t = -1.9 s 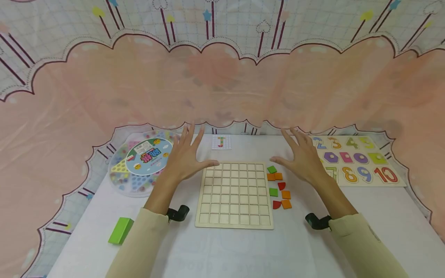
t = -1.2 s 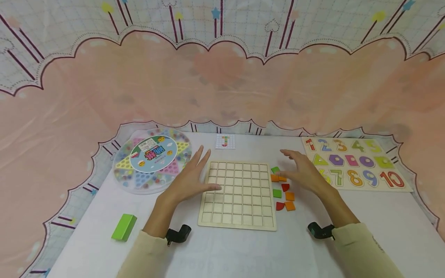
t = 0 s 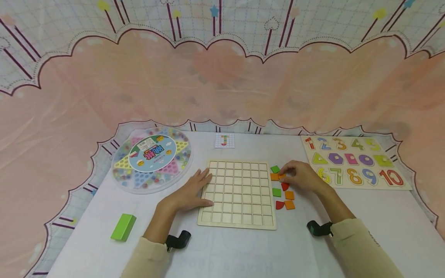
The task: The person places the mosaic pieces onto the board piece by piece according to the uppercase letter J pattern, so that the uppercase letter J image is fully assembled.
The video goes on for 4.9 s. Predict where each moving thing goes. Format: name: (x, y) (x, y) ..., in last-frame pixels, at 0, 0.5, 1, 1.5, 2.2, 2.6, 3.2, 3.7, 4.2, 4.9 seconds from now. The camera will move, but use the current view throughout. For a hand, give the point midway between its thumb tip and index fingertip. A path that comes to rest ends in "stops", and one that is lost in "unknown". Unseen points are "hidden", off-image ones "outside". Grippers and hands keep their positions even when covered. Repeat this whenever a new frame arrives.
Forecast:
orange square tile: (282, 176) (281, 176) (283, 169) (270, 168) (247, 171) (233, 171) (228, 172) stops
right hand: (275, 177) (275, 177) (275, 170) (264, 169) (241, 173) (227, 172) stops

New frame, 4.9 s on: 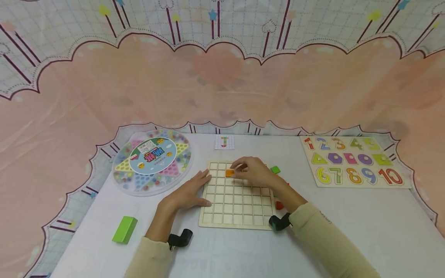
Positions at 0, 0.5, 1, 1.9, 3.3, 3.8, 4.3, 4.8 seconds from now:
right hand: (227, 173) (244, 162) (264, 161) (267, 169) stops

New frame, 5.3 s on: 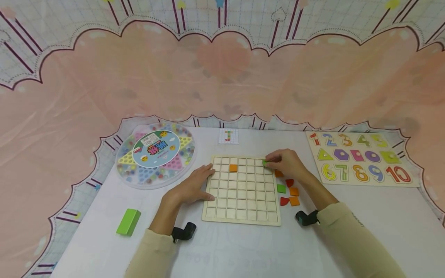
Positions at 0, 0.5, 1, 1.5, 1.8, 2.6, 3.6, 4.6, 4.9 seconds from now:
green square tile: (266, 164) (248, 166) (245, 167) stops
right hand: (260, 163) (243, 167) (239, 168) (238, 170) (238, 171) (237, 171) (242, 163) (274, 172) (274, 176)

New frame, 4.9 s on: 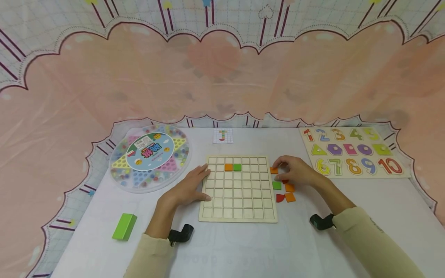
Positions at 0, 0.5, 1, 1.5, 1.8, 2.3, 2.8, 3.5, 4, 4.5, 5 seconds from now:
orange square tile: (274, 171) (274, 171) (274, 171) (273, 171) (274, 169) (262, 162) (248, 164) (246, 167) stops
right hand: (269, 173) (268, 173) (268, 173) (269, 174) (269, 171) (257, 164) (243, 166) (240, 169) stops

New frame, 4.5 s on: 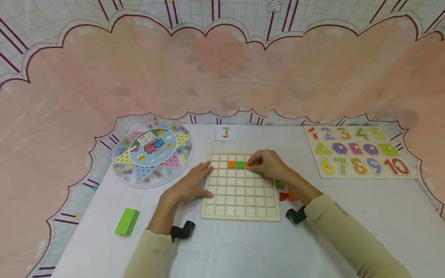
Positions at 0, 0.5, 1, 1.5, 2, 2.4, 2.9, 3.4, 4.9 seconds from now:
orange square tile: (293, 187) (293, 187) (293, 187) (293, 187) (293, 187) (293, 187) (293, 187) (293, 189) (254, 174)
right hand: (244, 167) (244, 167) (244, 166) (257, 159) (271, 164) (281, 178) (287, 190) (286, 191) (249, 175)

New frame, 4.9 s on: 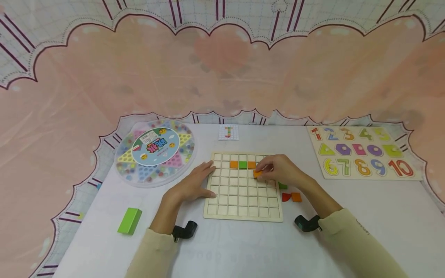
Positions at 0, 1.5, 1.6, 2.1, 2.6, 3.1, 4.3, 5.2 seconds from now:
orange square tile: (257, 175) (243, 173) stops
right hand: (251, 175) (236, 176) (236, 176) (237, 176) (237, 176) (238, 176) (278, 174) (276, 192)

